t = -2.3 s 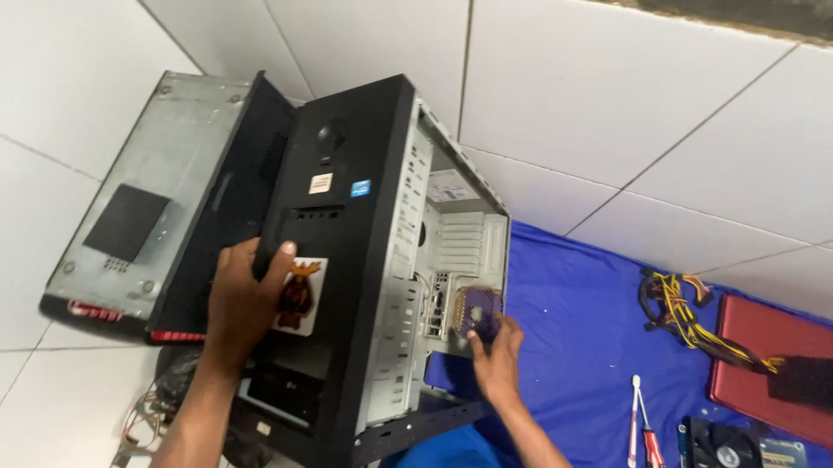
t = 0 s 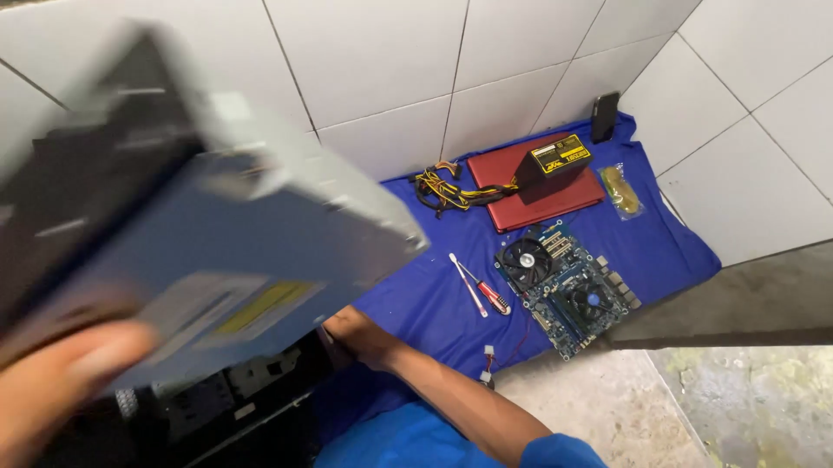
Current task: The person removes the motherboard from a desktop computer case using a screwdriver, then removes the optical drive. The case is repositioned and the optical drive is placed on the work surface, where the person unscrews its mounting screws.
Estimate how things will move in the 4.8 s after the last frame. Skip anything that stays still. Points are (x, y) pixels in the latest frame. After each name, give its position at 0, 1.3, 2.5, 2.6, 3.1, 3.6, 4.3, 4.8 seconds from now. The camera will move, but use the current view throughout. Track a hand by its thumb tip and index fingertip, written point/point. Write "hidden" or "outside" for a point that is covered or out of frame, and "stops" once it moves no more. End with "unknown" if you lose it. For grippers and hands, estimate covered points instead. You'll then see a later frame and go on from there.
grey metal computer chassis: (208, 403) (193, 295) (195, 304) (203, 298) (209, 299) (211, 295) (242, 289) (243, 287)
black plastic front panel: hidden (179, 262) (187, 274) (195, 267) (198, 270) (202, 270) (233, 260) (233, 258)
silver optical drive: hidden (478, 239) (373, 263) stops
right hand: (333, 331)/(333, 335) (488, 260)/(511, 258) (297, 337)/(294, 292) (294, 310)/(298, 258) (283, 297)/(295, 265) (286, 301)/(297, 272) (230, 204)/(263, 197) (208, 168)/(251, 182)

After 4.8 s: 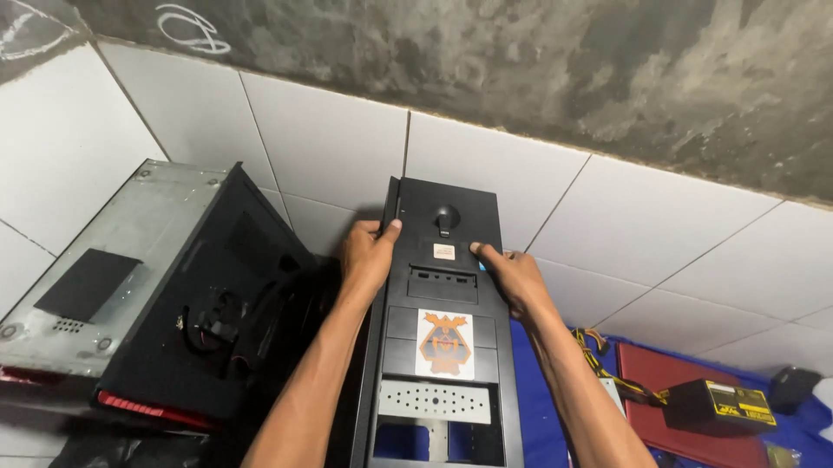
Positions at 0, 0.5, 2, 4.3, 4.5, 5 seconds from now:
grey metal computer chassis: (436, 344) (449, 342) (434, 355) (472, 361) stops
black plastic front panel: (442, 319) (457, 316) (442, 330) outside outside (574, 419)
left hand: (392, 220)/(380, 225) (408, 205)/(394, 213) (492, 205)/(469, 193) unknown
right hand: (474, 249)/(485, 271) (488, 184)/(494, 201) (498, 387)/(512, 361) outside outside (589, 452)/(613, 444)

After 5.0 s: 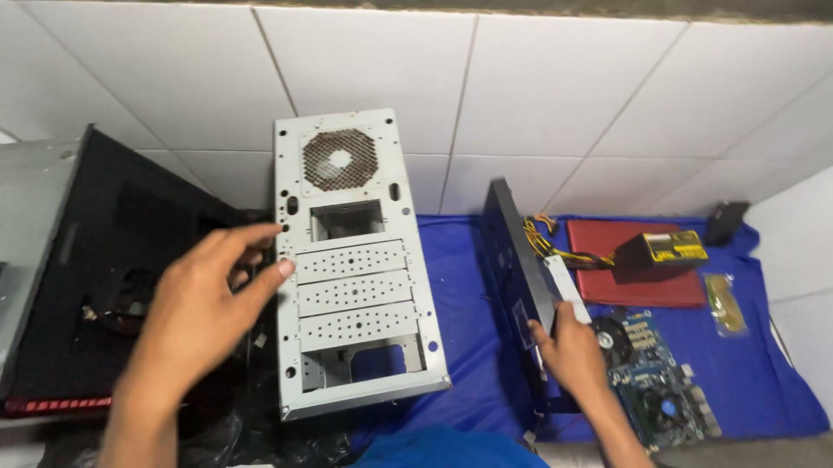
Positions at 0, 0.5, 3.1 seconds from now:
grey metal computer chassis: (354, 266) (327, 260) (222, 241)
black plastic front panel: (521, 299) (525, 281) (465, 303)
left hand: (287, 271)/(279, 230) (311, 385)/(266, 345) unknown
right hand: (534, 324)/(557, 311) (512, 311)/(542, 302) (253, 152)/(255, 163)

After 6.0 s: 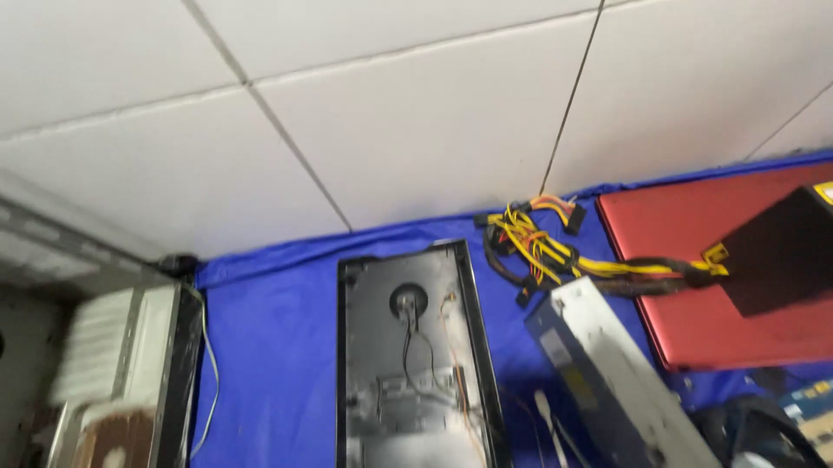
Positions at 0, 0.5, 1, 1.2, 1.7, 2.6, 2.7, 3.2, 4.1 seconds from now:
black plastic front panel: (414, 383) (414, 383) (428, 414) (424, 419) (312, 432) outside outside outside outside

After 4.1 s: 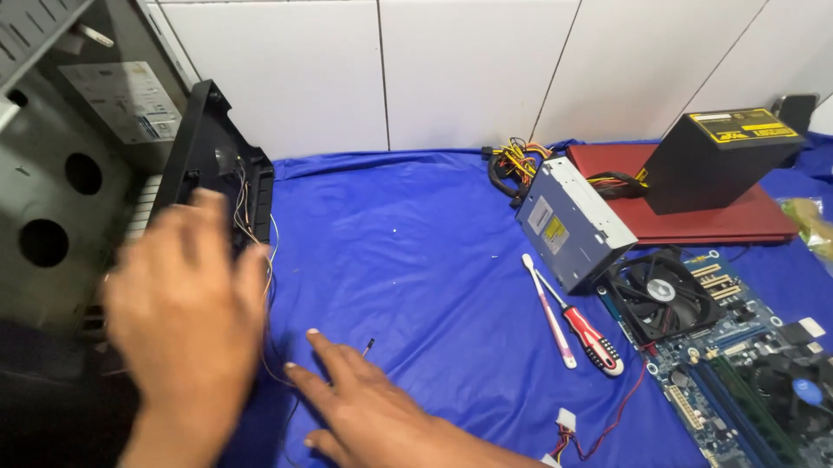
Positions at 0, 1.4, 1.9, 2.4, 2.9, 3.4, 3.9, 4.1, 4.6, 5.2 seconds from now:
silver optical drive: (573, 225) (573, 225) (573, 225) (573, 225) (557, 181) (369, 284) (390, 296) (392, 295) (403, 300) (404, 301)
white fan power connector with red wires: (565, 425) (512, 359) (477, 331) (705, 425) stops
left hand: (266, 255)/(206, 209) (465, 370)/(468, 343) (455, 329)/(460, 311) (425, 316)/(433, 316) (395, 289)/(399, 280) (337, 265)/(329, 241) (356, 274)/(339, 234) (361, 275)/(349, 236) (368, 270)/(372, 244) (365, 260)/(372, 251)
right hand: (316, 441)/(291, 364) (525, 357)/(528, 356) (493, 331)/(489, 324) (638, 253)/(651, 218) (565, 202)/(595, 169) (395, 316)/(382, 309) (413, 342)/(403, 315) (413, 344)/(405, 312) (487, 262)/(478, 247) (495, 263)/(496, 262)

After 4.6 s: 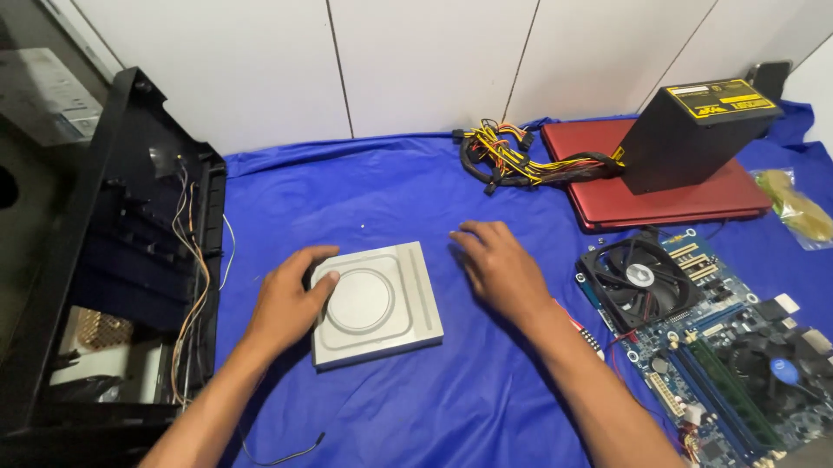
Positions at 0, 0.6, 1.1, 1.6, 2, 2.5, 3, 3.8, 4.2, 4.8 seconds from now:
silver optical drive: (375, 303) (374, 304) (369, 301) (366, 297) (362, 280) (361, 263) (388, 308) (379, 323) stops
red and white screwdriver: (577, 329) (577, 329) (577, 329) (577, 329) (577, 329) (577, 329) (577, 329) (577, 329) (517, 306) (554, 290)
left hand: (333, 275)/(336, 247) (330, 265)/(338, 254) (333, 276)/(333, 249) (357, 375)/(367, 282) (354, 329)/(346, 263) (328, 305)/(291, 215) (342, 273)/(332, 264) (324, 273)/(323, 278) (326, 277)/(326, 275) (348, 289)/(343, 267)
right hand: (460, 259)/(450, 244) (470, 258)/(470, 257) (472, 256)/(473, 254) (470, 257)/(470, 249) (468, 263)/(458, 236) (411, 267)/(427, 223) (431, 258)/(442, 282) (524, 323)/(540, 314) (541, 341)/(548, 327) (606, 301)/(633, 267)

